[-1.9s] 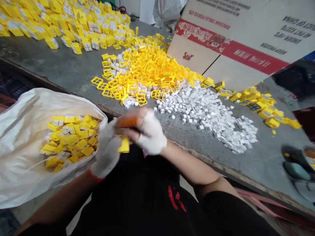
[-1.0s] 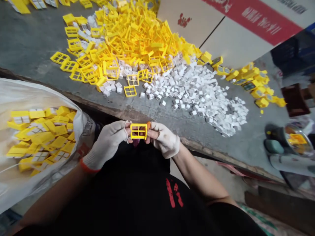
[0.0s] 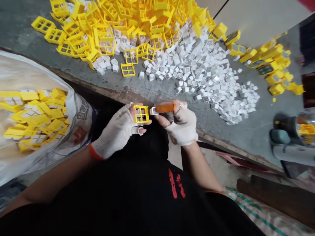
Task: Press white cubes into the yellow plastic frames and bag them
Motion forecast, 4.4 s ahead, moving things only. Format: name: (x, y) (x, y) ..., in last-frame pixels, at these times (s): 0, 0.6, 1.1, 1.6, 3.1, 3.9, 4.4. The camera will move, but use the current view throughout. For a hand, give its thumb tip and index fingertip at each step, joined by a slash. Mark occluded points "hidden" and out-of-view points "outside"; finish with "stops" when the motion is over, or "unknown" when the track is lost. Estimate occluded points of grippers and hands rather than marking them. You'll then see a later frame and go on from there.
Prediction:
yellow four-slot frame: (141, 114) (149, 127) (137, 116) (141, 117) (137, 126) (128, 116) (126, 115)
small white cube: (154, 111) (147, 122) (134, 112) (138, 114) (136, 121) (125, 112) (123, 112)
small white cube: hidden hidden hidden (145, 120) (134, 128) (125, 119) (123, 119)
small white cube: hidden hidden hidden hidden (142, 123) (131, 112) (129, 113)
small white cube: hidden hidden hidden hidden hidden (150, 84) (148, 93)
left hand: (139, 106)/(140, 108) (150, 116)/(150, 119) (135, 108)/(137, 111) (140, 109)/(140, 110) (134, 118)/(137, 119) (124, 107)/(130, 111) (120, 107)/(125, 110)
right hand: (153, 115)/(152, 111) (149, 127)/(144, 124) (170, 77)/(165, 75) (147, 124)/(145, 121) (141, 121)/(147, 122) (152, 83)/(149, 84) (148, 96)/(150, 90)

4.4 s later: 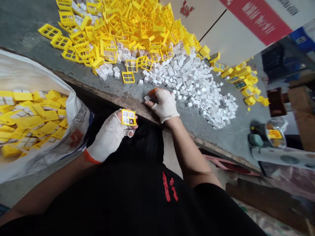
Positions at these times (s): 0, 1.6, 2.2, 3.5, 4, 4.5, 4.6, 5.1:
yellow four-slot frame: (128, 117) (140, 97) (137, 125) (140, 141) hidden hidden hidden hidden
yellow four-slot frame: (128, 77) (128, 77) (128, 77) (128, 77) (128, 77) (126, 78) (127, 81) (100, 114)
yellow plastic housing: hidden (200, 42) (149, 124) (143, 132) hidden hidden hidden hidden
small white cube: (125, 114) (137, 94) hidden hidden hidden hidden hidden hidden
small white cube: (125, 121) (137, 100) hidden hidden hidden hidden hidden hidden
small white cube: (131, 115) (142, 95) hidden hidden hidden hidden hidden hidden
left hand: (125, 109)/(127, 113) (139, 89)/(139, 98) (140, 116)/(142, 112) (144, 134)/(142, 122) unknown
right hand: (147, 101)/(149, 96) (191, 53)/(196, 41) (150, 139)/(144, 110) (150, 144)/(145, 126) unknown

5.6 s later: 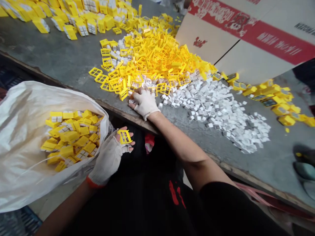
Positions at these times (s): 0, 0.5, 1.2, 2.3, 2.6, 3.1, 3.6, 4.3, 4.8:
yellow four-slot frame: (125, 136) (161, 141) (166, 141) (163, 146) (160, 143) (167, 151) (165, 145) stops
small white cube: hidden (182, 131) (182, 131) (159, 139) (156, 135) (162, 144) (157, 137) (155, 136) hidden
small white cube: hidden (171, 128) (171, 128) (171, 128) (169, 136) (172, 154) (168, 144) (170, 145) hidden
small white cube: hidden hidden hidden hidden hidden (187, 136) (178, 147) (169, 147) hidden
small white cube: hidden hidden hidden hidden hidden (193, 131) (193, 131) (193, 131) (175, 144)
left hand: (122, 130)/(125, 129) (164, 137)/(160, 132) (167, 137)/(162, 134) (163, 142)/(162, 138) (160, 143)/(157, 134) (168, 148)/(165, 143) (166, 151)/(161, 134) (166, 141)/(161, 134) (165, 143)/(164, 137)
right hand: (130, 105)/(131, 99) (201, 129)/(199, 124) (183, 125)/(183, 123) (176, 129)/(172, 124) (166, 139)/(167, 135) (177, 157)/(172, 150) (174, 147)/(175, 142) (187, 132)/(189, 126) (173, 144)/(172, 139)

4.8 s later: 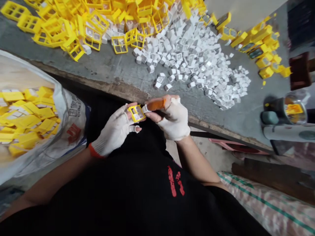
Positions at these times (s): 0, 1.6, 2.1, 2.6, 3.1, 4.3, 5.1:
yellow four-slot frame: (137, 113) hidden hidden (134, 83) (139, 118) (135, 119) (134, 133)
yellow plastic housing: hidden hidden (240, 35) (229, 38) (177, 92) (145, 118) (136, 125)
small white cube: hidden hidden hidden (127, 88) (139, 117) hidden hidden
small white cube: hidden hidden hidden (139, 84) (142, 121) hidden hidden
small white cube: hidden hidden hidden (137, 80) (138, 121) hidden hidden
small white cube: (145, 109) hidden hidden (140, 68) (139, 113) hidden hidden
right hand: (144, 111)/(144, 106) (252, 17)/(264, 13) (231, 38)/(234, 32) (207, 53)/(210, 38) (174, 95)/(178, 78) (148, 129)/(141, 111) (139, 128)/(138, 116)

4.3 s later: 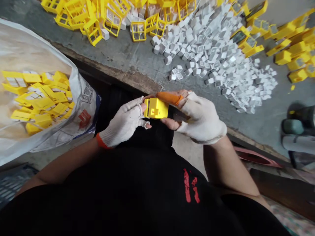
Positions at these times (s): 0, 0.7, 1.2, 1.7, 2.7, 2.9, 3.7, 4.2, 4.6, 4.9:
yellow four-slot frame: (147, 108) (147, 122) hidden hidden hidden hidden hidden hidden hidden hidden
yellow four-slot frame: (138, 31) (138, 31) (138, 31) (134, 51) (125, 92) (139, 108) (151, 98) (146, 100) (146, 100) (143, 101)
yellow plastic housing: (158, 108) (150, 114) (109, 105) (60, 94) hidden hidden hidden hidden hidden hidden
small white cube: hidden hidden hidden hidden hidden hidden (172, 92) (149, 103) (149, 102) (143, 103)
left hand: (151, 104)/(153, 102) (152, 118)/(150, 107) unknown
right hand: (160, 119)/(155, 101) (155, 116)/(151, 105) unknown

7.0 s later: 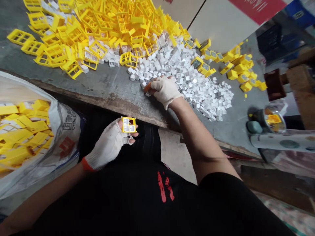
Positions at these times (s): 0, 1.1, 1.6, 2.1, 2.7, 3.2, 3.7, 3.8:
yellow four-slot frame: (129, 125) hidden hidden (128, 131) (127, 131) (128, 136) (130, 140) (129, 148)
yellow plastic housing: hidden (209, 62) (183, 86) (164, 104) (136, 130) (137, 134) (131, 133) (130, 139)
small white cube: (126, 128) hidden hidden (126, 135) hidden hidden hidden hidden
small white cube: (132, 128) hidden hidden (131, 135) hidden hidden hidden hidden
small white cube: (148, 92) hidden hidden (131, 130) hidden hidden hidden hidden
right hand: (150, 92)/(145, 92) (204, 69)/(203, 60) (187, 85)/(185, 80) (161, 106)/(161, 95) (137, 144)/(134, 123) (136, 147)/(132, 128) (133, 146)/(130, 123) (133, 146)/(131, 127)

